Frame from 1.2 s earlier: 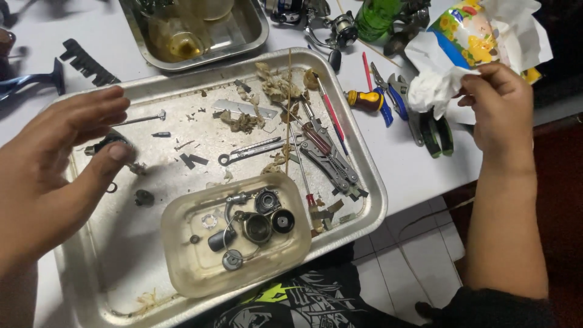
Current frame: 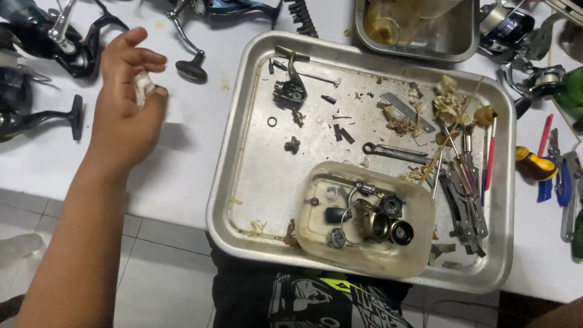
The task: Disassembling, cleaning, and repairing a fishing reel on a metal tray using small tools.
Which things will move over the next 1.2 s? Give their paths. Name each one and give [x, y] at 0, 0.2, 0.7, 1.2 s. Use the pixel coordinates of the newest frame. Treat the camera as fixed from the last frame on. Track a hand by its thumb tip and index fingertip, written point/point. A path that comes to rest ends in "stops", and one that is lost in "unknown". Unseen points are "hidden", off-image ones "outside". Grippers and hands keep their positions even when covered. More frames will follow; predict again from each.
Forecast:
crumpled white tissue: [143, 88] [151, 109] [310, 51] [329, 49]
left hand: [149, 89]/[158, 61] [141, 73]/[148, 55] [309, 47]/outside [322, 69]/[328, 18]
right hand: [557, 166]/[561, 140] [548, 164]/[553, 142] [334, 74]/[331, 18] [347, 46]/[352, 40]

